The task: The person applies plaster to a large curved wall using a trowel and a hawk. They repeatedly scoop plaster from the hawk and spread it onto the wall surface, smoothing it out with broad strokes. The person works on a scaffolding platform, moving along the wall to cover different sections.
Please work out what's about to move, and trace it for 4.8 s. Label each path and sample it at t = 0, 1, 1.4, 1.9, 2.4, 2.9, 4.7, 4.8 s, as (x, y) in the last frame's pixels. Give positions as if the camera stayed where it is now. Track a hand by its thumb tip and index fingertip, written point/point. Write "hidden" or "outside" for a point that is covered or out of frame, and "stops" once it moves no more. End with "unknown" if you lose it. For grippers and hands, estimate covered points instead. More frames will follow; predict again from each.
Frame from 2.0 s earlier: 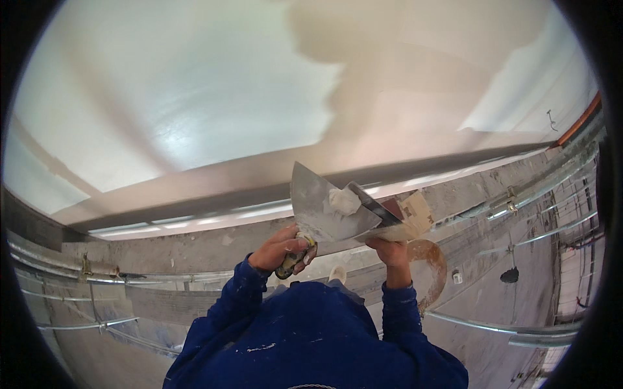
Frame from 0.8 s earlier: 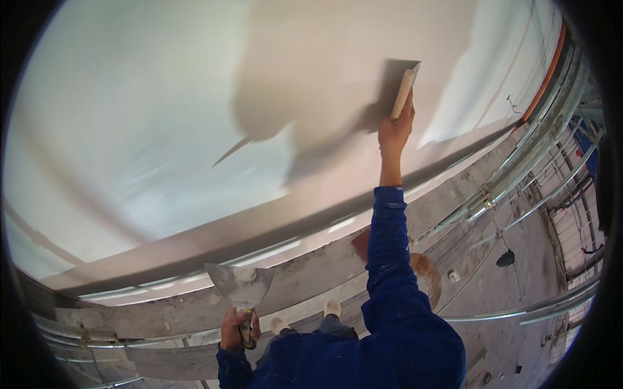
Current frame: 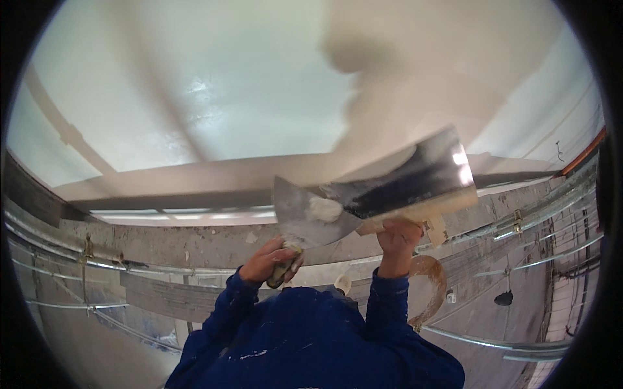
wide metal putty knife with yellow-black handle: (305, 224) (374, 214) (353, 229) (305, 234) (256, 210) (360, 217) (266, 217) (293, 212)
rectangular steel trowel with wooden grip: (409, 185) (479, 192) (502, 133) (486, 115) (390, 103) (422, 225) (363, 127) (395, 182)
left hand: (290, 249)/(296, 257) (355, 223)/(373, 211) (346, 248)/(352, 231) (299, 253)/(301, 239) (263, 233)/(266, 235) (345, 238)/(350, 237) (259, 237)/(268, 240) (280, 239)/(285, 245)
right hand: (380, 224)/(385, 219) (468, 218)/(470, 211) (489, 149)/(495, 139) (468, 132)/(485, 119) (372, 135)/(397, 107) (394, 245)/(396, 235) (359, 169)/(371, 147) (376, 216)/(386, 200)

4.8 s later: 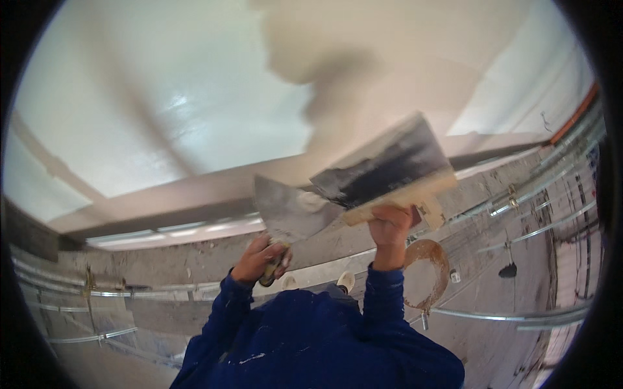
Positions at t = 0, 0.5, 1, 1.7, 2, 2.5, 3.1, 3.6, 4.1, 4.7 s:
wide metal putty knife with yellow-black handle: (288, 216) (355, 200) (339, 205) (304, 217) (290, 216) (254, 214) (334, 215) (333, 220) (316, 227) (262, 232)
rectangular steel trowel with wooden grip: (387, 173) (391, 217) (463, 160) (473, 108) (460, 108) (370, 109) (385, 222) (479, 122) (464, 104) (349, 107)
left hand: (279, 245)/(285, 250) (337, 224)/(348, 206) (325, 220)/(338, 203) (301, 240)/(300, 223) (286, 240)/(285, 223) (263, 238)/(262, 238) (323, 239)/(329, 238) (331, 240)/(333, 241) (312, 247)/(317, 247) (260, 255)/(267, 253)
right hand: (372, 210)/(380, 192) (401, 241)/(390, 219) (447, 186)/(448, 180) (462, 124)/(473, 111) (446, 125)/(460, 111) (358, 136)/(381, 112) (375, 239)/(375, 229) (467, 140)/(477, 130) (450, 120)/(467, 106) (340, 141)/(361, 112)

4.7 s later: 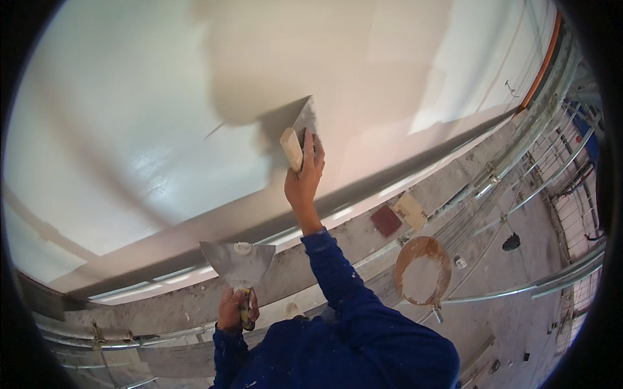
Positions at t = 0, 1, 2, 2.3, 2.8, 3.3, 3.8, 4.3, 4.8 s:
wide metal putty knife with yellow-black handle: (239, 268) (306, 251) (296, 247) (286, 249) (254, 261) (261, 258) (308, 228) (291, 253) (257, 268)
rectangular steel trowel with wooden grip: (300, 134) (330, 257) (436, 112) (428, 111) (378, 127) (330, 197) (376, 206) (438, 106) (371, 127)
left hand: (240, 291)/(249, 287) (285, 259)/(300, 241) (299, 268)/(294, 251) (289, 270)/(285, 255) (256, 281)/(253, 269) (267, 281)/(272, 289) (307, 251)/(314, 248) (295, 272)/(303, 277) (258, 286)/(267, 285)
right hand: (298, 169)/(311, 137) (349, 271)/(331, 256) (430, 127)/(436, 118) (418, 128)/(430, 112) (365, 149)/(383, 128) (328, 229)/(332, 212) (382, 225)/(382, 212) (429, 121)/(440, 108) (358, 149)/(377, 126)

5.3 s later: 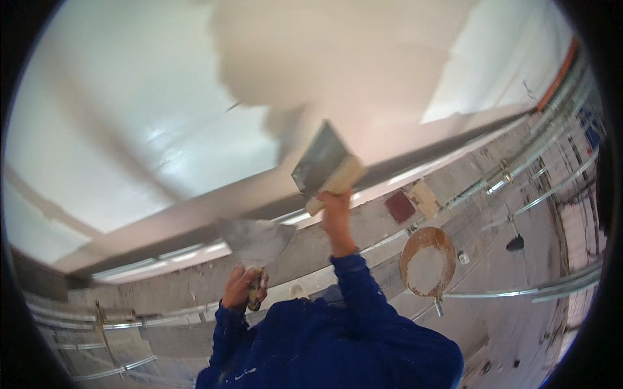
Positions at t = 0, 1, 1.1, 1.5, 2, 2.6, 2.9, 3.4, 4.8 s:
wide metal putty knife with yellow-black handle: (256, 245) (357, 213) (357, 211) (345, 225) (360, 218) (392, 183) (372, 205) (318, 230) (356, 238)
rectangular steel trowel with wooden grip: (326, 168) (380, 228) (388, 225) (443, 176) (458, 154) (447, 148) (475, 88) (446, 72) (424, 272)
left hand: (254, 267)/(262, 276) (336, 225)/(357, 207) (339, 225)/(359, 208) (348, 244)/(346, 229) (369, 236)/(371, 242) (393, 202)/(394, 204) (374, 223)/(374, 225) (313, 251)/(322, 254) (350, 261)/(354, 266)
right hand: (322, 195)/(331, 174) (393, 236)/(377, 223) (405, 233)/(390, 222) (452, 188)/(448, 177) (458, 169)/(461, 160) (448, 170)/(447, 164) (466, 105)/(476, 92) (435, 90)/(452, 71) (425, 292)/(436, 271)

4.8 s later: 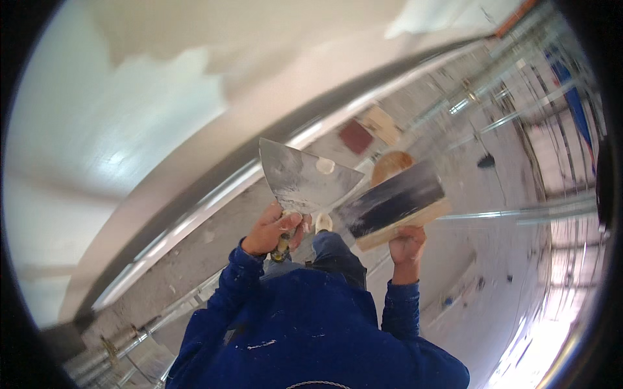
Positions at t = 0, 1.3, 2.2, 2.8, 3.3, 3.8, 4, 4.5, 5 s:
wide metal putty knife with yellow-black handle: (302, 185) (410, 176) (386, 153) (388, 150) (392, 152) (400, 156) (404, 161) (408, 166) (407, 168)
rectangular steel trowel with wooden grip: (394, 206) (487, 210) (418, 194) (407, 190) (413, 183) (394, 202) (425, 192) (429, 183) (419, 182)
left hand: (299, 215)/(308, 218) (406, 182)/(408, 178) (386, 163)/(384, 162) (387, 160)/(385, 157) (392, 161)/(390, 159) (398, 162)/(397, 162) (401, 165)/(400, 168) (404, 168)/(403, 173) (403, 169)/(400, 175)
right hand: (400, 229)/(407, 204) (491, 214)/(488, 211) (418, 199)/(420, 193) (410, 197)/(410, 190) (414, 191)/(414, 184) (398, 210)/(397, 204) (421, 198)/(425, 195) (425, 185)/(427, 181) (414, 180)/(416, 173)

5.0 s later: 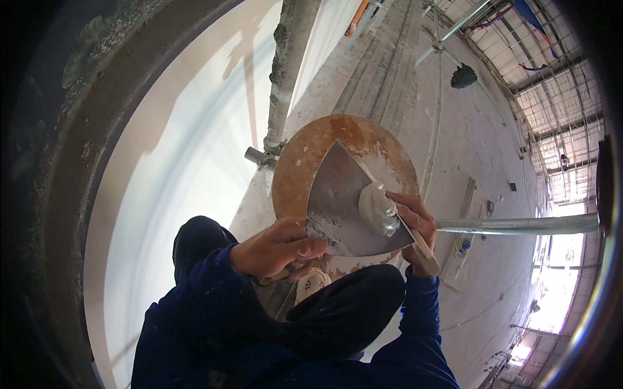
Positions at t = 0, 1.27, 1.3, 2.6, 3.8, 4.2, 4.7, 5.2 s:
wide metal putty knife with yellow-black handle: (343, 212) (279, 177) (278, 177) (334, 217) (268, 166) (278, 163) (210, 186) (261, 169)
rectangular steel trowel with wooden grip: (413, 238) (355, 188) (362, 180) (462, 232) (374, 206) (360, 271) (409, 191) (402, 210)
left hand: (324, 237)/(323, 259) (271, 199)/(276, 217) (266, 200)/(273, 217) (321, 249)/(323, 262) (255, 194)/(269, 209) (264, 186)/(272, 202) (203, 217)/(219, 217) (246, 198)/(257, 210)
right hand: (388, 232)/(390, 208) (362, 209)/(352, 193) (369, 197)/(360, 180) (452, 250)/(459, 218) (382, 218)/(375, 201) (369, 276)/(363, 263) (414, 204)/(415, 193) (398, 228)/(397, 212)

